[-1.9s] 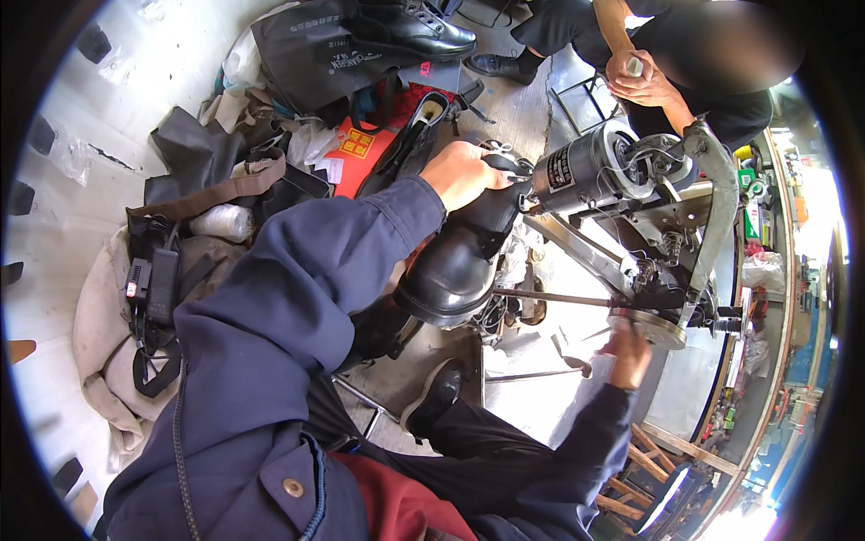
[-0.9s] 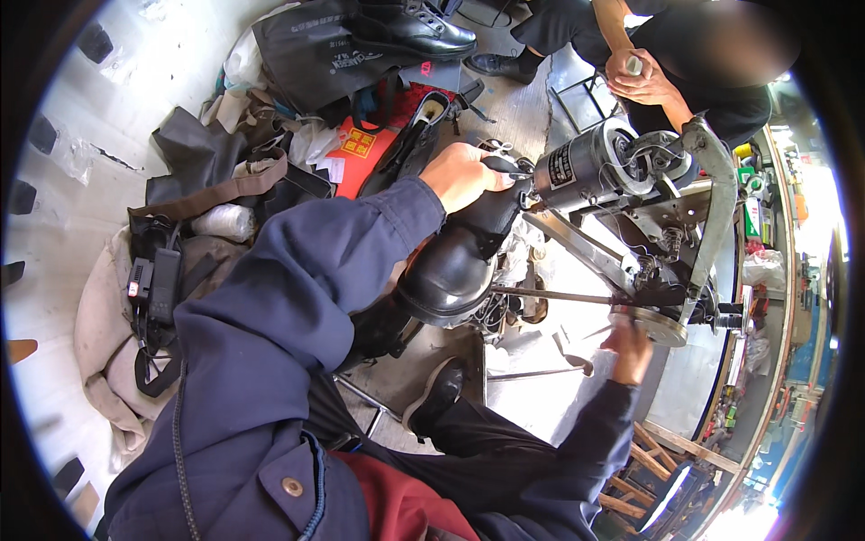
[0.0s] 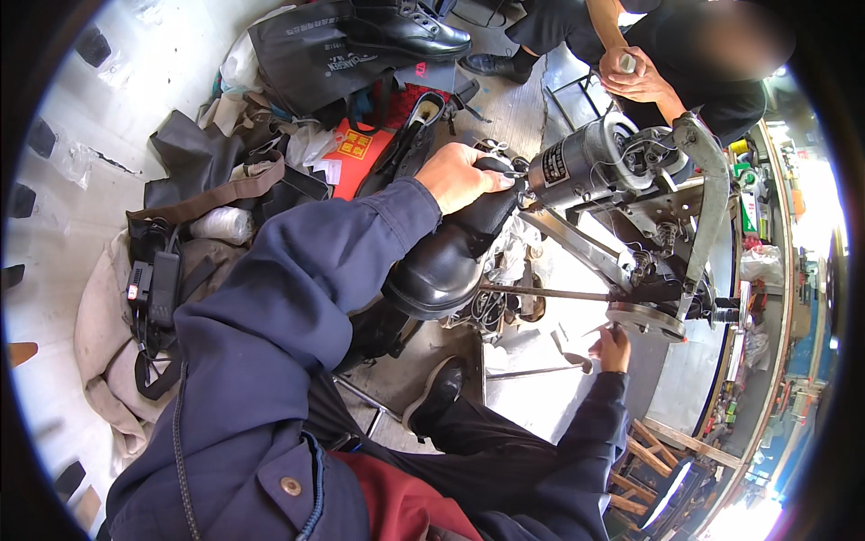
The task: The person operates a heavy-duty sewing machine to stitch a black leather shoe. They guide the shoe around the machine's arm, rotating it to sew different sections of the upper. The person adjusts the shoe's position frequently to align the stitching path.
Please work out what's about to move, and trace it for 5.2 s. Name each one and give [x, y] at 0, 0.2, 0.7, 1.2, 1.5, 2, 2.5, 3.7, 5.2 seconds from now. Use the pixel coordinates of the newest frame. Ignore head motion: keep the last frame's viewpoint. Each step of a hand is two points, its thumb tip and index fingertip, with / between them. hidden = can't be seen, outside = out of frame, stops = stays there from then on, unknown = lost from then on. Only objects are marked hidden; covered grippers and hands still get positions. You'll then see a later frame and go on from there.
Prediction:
right hand: [609, 329]/[606, 334] [642, 327]/[635, 332] [603, 322]/[599, 325] [607, 328]/[606, 331] [596, 318]/[592, 327] [662, 337]/[658, 339] [661, 333]/[656, 337] [574, 300]/[563, 310] [598, 314]/[594, 325]

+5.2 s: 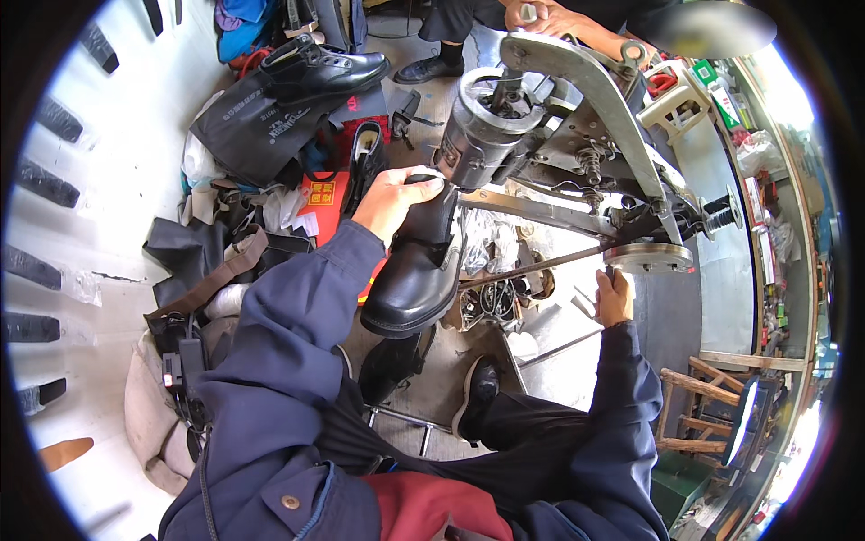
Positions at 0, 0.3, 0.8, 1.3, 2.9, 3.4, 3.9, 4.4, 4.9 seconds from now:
left hand: [438, 182]/[445, 180] [436, 184]/[440, 187] [434, 182]/[436, 186] [433, 180]/[442, 173] [427, 180]/[438, 165] [431, 180]/[444, 163] [421, 178]/[431, 170] [421, 176]/[429, 161] [430, 180]/[437, 175]
right hand: [603, 268]/[603, 280] [674, 270]/[673, 271] [665, 264]/[660, 267] [661, 262]/[655, 270] [598, 269]/[596, 274] [664, 268]/[663, 275] [669, 260]/[667, 259] [648, 261]/[643, 258] [592, 273]/[593, 274]

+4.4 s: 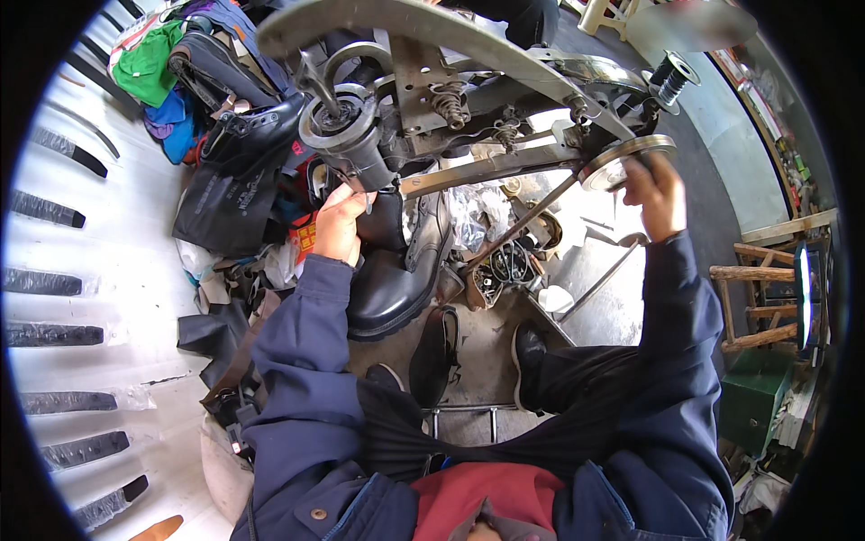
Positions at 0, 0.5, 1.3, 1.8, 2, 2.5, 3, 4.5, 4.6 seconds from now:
left hand: [365, 190]/[370, 172] [374, 190]/[381, 181] [376, 190]/[377, 197] [371, 193]/[377, 188] [372, 193]/[383, 180] [371, 193]/[375, 172] [370, 195]/[375, 182] [375, 207]/[363, 199] [371, 210]/[347, 188]
right hand: [632, 167]/[627, 166] [588, 202]/[591, 203] [666, 165]/[665, 167] [662, 159]/[659, 164] [625, 189]/[624, 191] [637, 182]/[636, 185] [655, 169]/[654, 170] [406, 219]/[414, 229] [407, 218]/[414, 228]

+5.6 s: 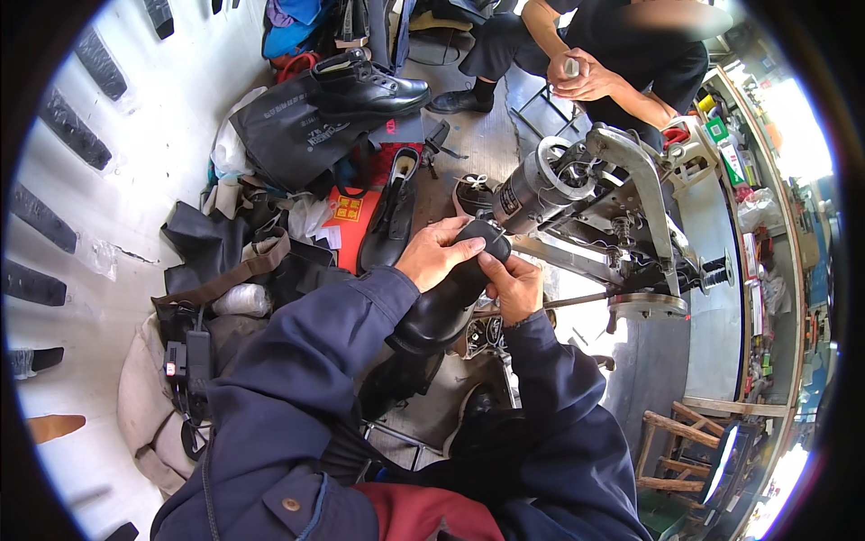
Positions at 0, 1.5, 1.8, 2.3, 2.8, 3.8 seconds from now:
black leather shoe: [451, 287] [463, 296] [460, 297] [465, 297] stops
right hand: [483, 255]/[482, 272] [492, 255]/[537, 231] [490, 235]/[517, 238] [573, 289]/[582, 264] [598, 313]/[598, 317] [671, 315]/[668, 321]

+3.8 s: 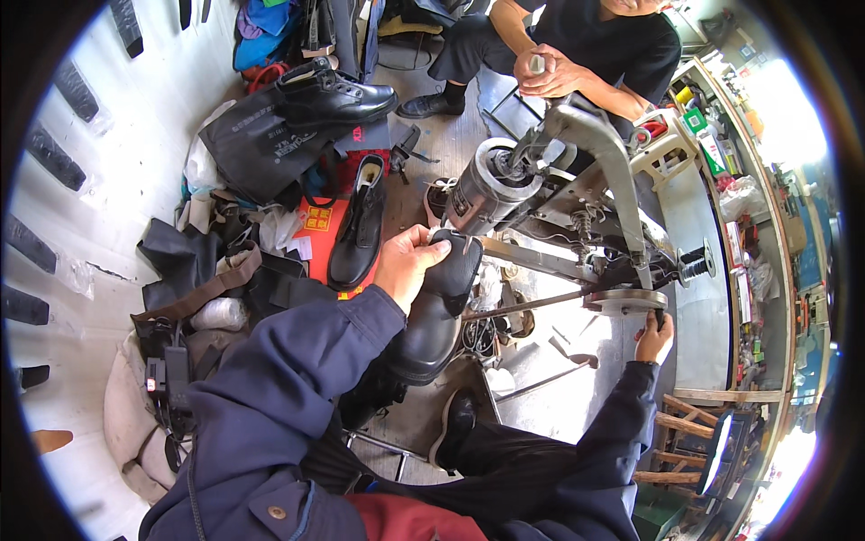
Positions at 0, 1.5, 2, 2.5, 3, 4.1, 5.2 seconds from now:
black leather shoe: [435, 304] [431, 303] [427, 302] [428, 301] [426, 301] [423, 298] [426, 289]
left hand: [448, 245]/[443, 244] [450, 241]/[445, 232] [448, 242]/[447, 227] [451, 244]/[450, 231] [450, 245]/[454, 219] [452, 244]/[459, 205] [455, 247]/[445, 234]
right hand: [653, 309]/[650, 316] [598, 316]/[597, 317] [646, 310]/[643, 316] [653, 306]/[649, 310] [628, 308]/[622, 310] [587, 311]/[584, 317] [470, 281]/[472, 270]

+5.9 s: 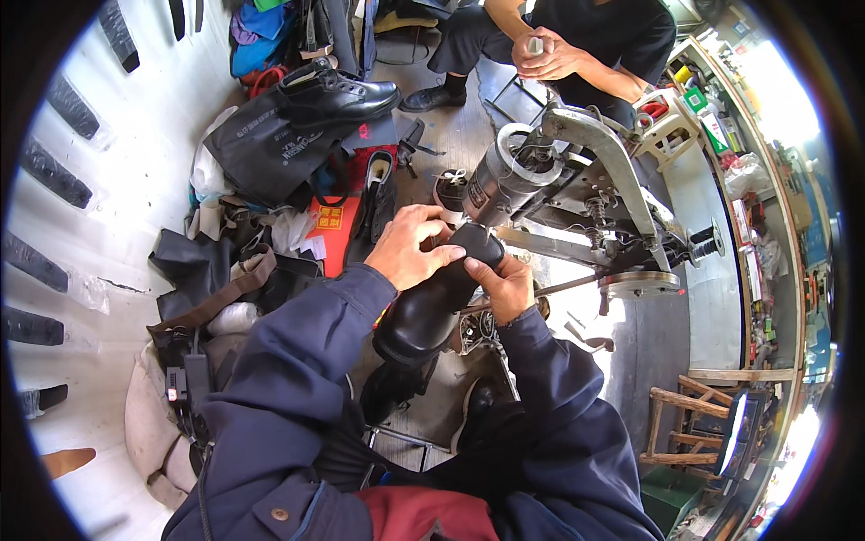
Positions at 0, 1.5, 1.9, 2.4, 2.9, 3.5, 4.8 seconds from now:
black leather shoe: [437, 293] [454, 302] [454, 300] [451, 300] [446, 298] [449, 300] [454, 296]
left hand: [456, 251]/[444, 234] [452, 270]/[446, 267] [446, 267]/[439, 268] [443, 270]/[441, 268] [439, 268]/[434, 269] [441, 265]/[439, 266] [449, 261]/[444, 266]
right hand: [469, 261]/[468, 256] [482, 247]/[515, 240] [502, 225]/[507, 234] [604, 293]/[603, 301] [594, 292]/[594, 300] [627, 296]/[627, 300] [612, 298]/[613, 299]

